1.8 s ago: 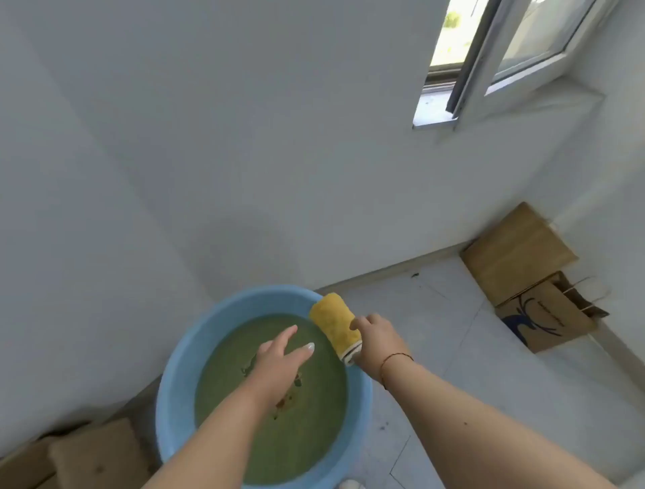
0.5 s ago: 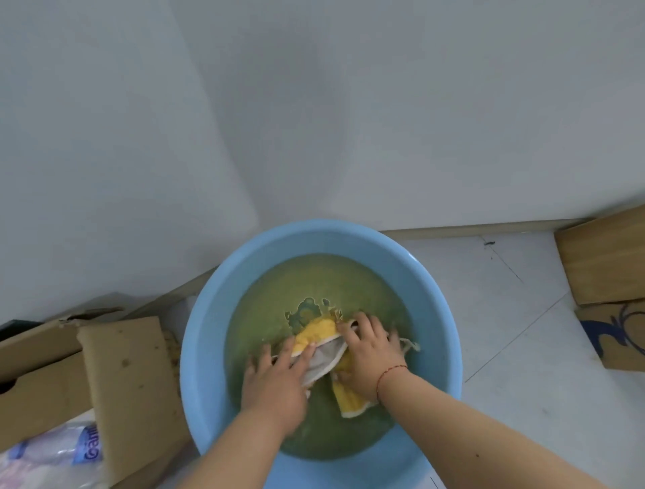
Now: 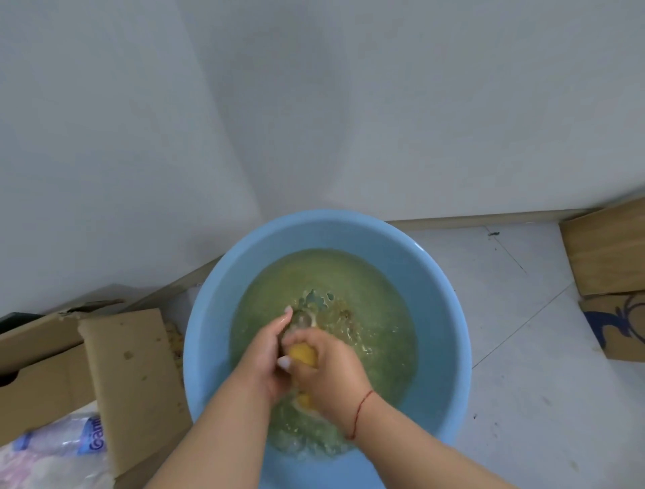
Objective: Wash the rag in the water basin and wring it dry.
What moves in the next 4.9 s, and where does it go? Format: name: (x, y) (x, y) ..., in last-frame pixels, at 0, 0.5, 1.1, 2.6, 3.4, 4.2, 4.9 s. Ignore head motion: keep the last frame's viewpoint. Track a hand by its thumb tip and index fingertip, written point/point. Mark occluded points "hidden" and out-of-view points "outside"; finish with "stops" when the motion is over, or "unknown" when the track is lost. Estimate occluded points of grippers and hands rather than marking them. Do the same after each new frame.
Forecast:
yellow and grey rag: (303, 358) (318, 352) (328, 336) (332, 329) (342, 335) (329, 339) (342, 394)
left hand: (301, 313)/(319, 329) (296, 300)/(319, 311) (342, 369)/(334, 330) (329, 284)/(321, 282) (324, 272)/(329, 285) (323, 304)/(315, 304) (336, 259)/(388, 271)
right hand: (281, 359)/(278, 345) (329, 303)/(341, 316) (350, 345)/(329, 332) (321, 352)/(314, 344) (312, 338)/(322, 342) (309, 357)/(314, 338) unknown

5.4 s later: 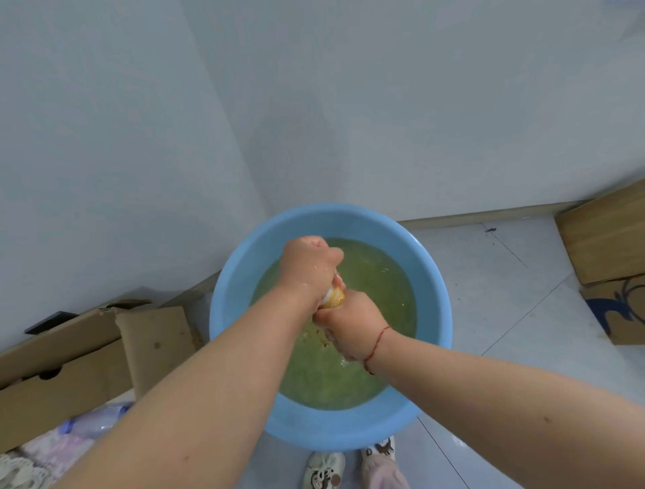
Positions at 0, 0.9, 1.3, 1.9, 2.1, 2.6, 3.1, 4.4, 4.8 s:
yellow and grey rag: (333, 298) (342, 276) (383, 263) (635, 199) hidden outside hidden hidden hidden
left hand: (334, 265)/(326, 264) (341, 261)/(336, 270) (358, 274)/(339, 262) outside unknown
right hand: (318, 318)/(326, 316) (346, 300)/(359, 297) (438, 212)/(437, 220) outside unknown

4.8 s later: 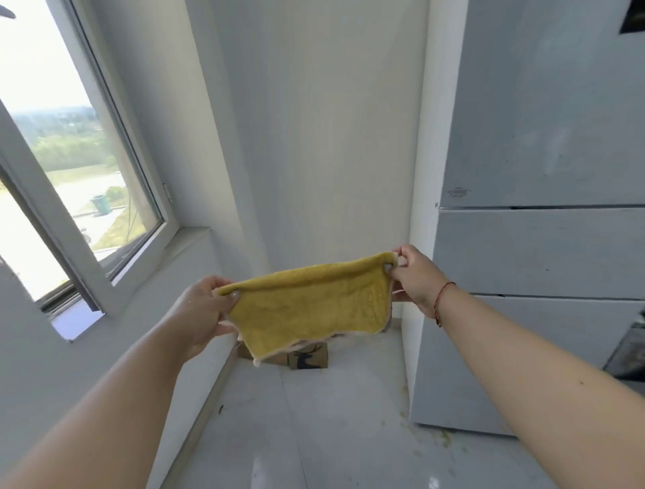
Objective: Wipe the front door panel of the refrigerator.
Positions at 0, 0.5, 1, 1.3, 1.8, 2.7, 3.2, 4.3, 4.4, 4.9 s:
yellow and grey rag: (310, 305) (476, 253) (627, 192) (603, 169) outside outside outside outside outside outside
left hand: (237, 295)/(238, 294) (468, 194)/(461, 204) outside (603, 106)/(622, 119) (556, 4)/outside outside outside outside outside outside
right hand: (385, 265)/(384, 261) (494, 218)/(485, 209) (626, 157)/(608, 155) (633, 132)/(611, 122) outside outside outside outside outside outside

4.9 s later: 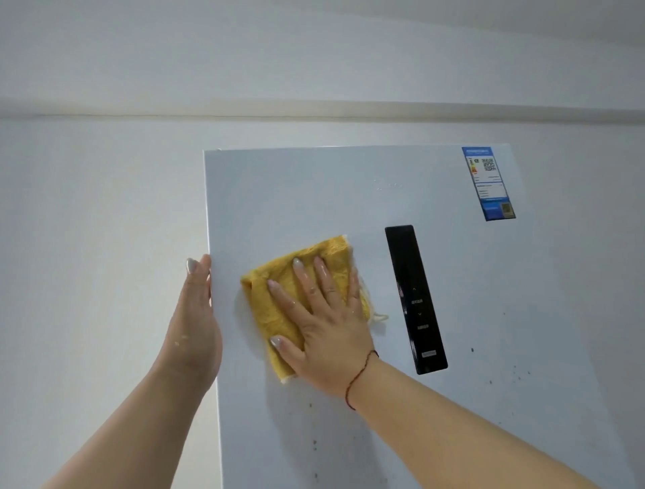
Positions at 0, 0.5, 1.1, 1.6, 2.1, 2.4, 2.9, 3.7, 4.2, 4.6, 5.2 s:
yellow and grey rag: (304, 300) (436, 243) (271, 200) (413, 179) (480, 258) (418, 217) (519, 210) (352, 224) (332, 374) (470, 341) (502, 421)
left hand: (204, 258)/(244, 255) (198, 253)/(229, 241) (215, 240)/(201, 230) (366, 224)/(327, 186) (378, 232)/(338, 191) (378, 225)/(338, 192) (376, 225)/(337, 194) (326, 288)/(307, 248) (312, 331)/(305, 294) (383, 351)/(367, 316) (373, 349)/(368, 316)
right hand: (276, 334)/(274, 282) (394, 248)/(419, 216) (232, 226)/(228, 181) (385, 191)/(386, 154) (443, 260)/(459, 224) (391, 234)/(390, 192) (492, 210)/(509, 185) (315, 231)/(327, 189) (294, 423)/(280, 375) (446, 366)/(438, 321) (461, 406)/(497, 379)

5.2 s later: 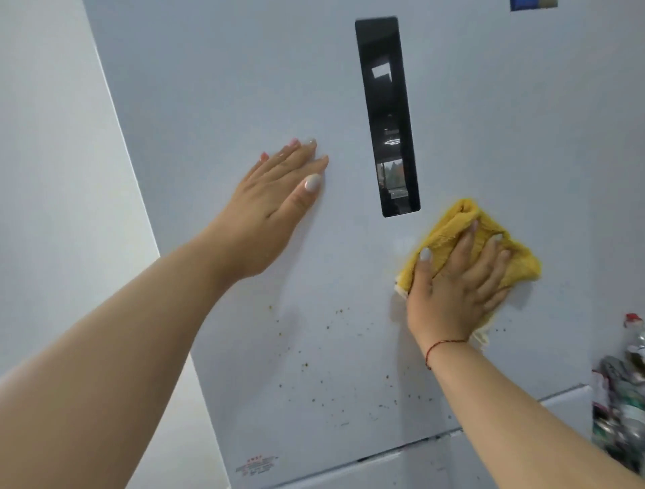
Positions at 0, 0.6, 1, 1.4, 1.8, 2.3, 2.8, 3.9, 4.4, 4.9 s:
yellow and grey rag: (468, 262) (271, 307) (375, 316) (320, 294) (266, 360) (495, 298) (313, 408) (575, 299) (486, 387) (339, 441)
left hand: (313, 175)/(324, 148) (240, 222)/(249, 179) (231, 216)/(242, 178) (229, 216)/(223, 166) (236, 218)/(220, 162) (280, 263)/(263, 208) (276, 304)/(273, 259) (365, 284)/(347, 238) (360, 288)/(342, 242) (286, 311)/(287, 274)
right hand: (427, 249)/(474, 223) (236, 346)/(226, 295) (338, 344)/(339, 294) (275, 307)/(291, 253) (251, 403)/(219, 363) (458, 300)/(499, 267) (273, 433)/(274, 386) (563, 298)/(598, 288) (472, 366)/(514, 373) (302, 433)/(355, 411)

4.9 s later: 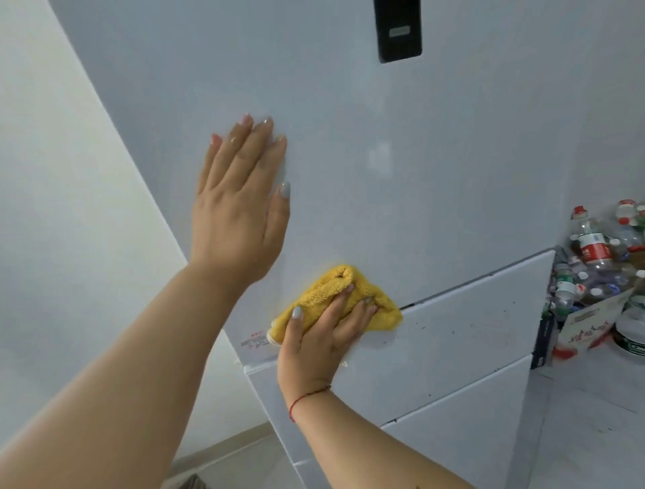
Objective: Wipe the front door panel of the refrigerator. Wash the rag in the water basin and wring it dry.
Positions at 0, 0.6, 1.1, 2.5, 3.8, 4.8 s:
yellow and grey rag: (338, 308) (243, 342) (331, 331) (501, 277) outside hidden
left hand: (278, 175)/(274, 136) (242, 205)/(241, 170) (244, 197)/(247, 166) (385, 240)/(386, 241) outside unknown
right hand: (303, 304)/(350, 283) (243, 362)/(211, 341) (338, 342)/(314, 338) (497, 253)/(494, 241) outside unknown

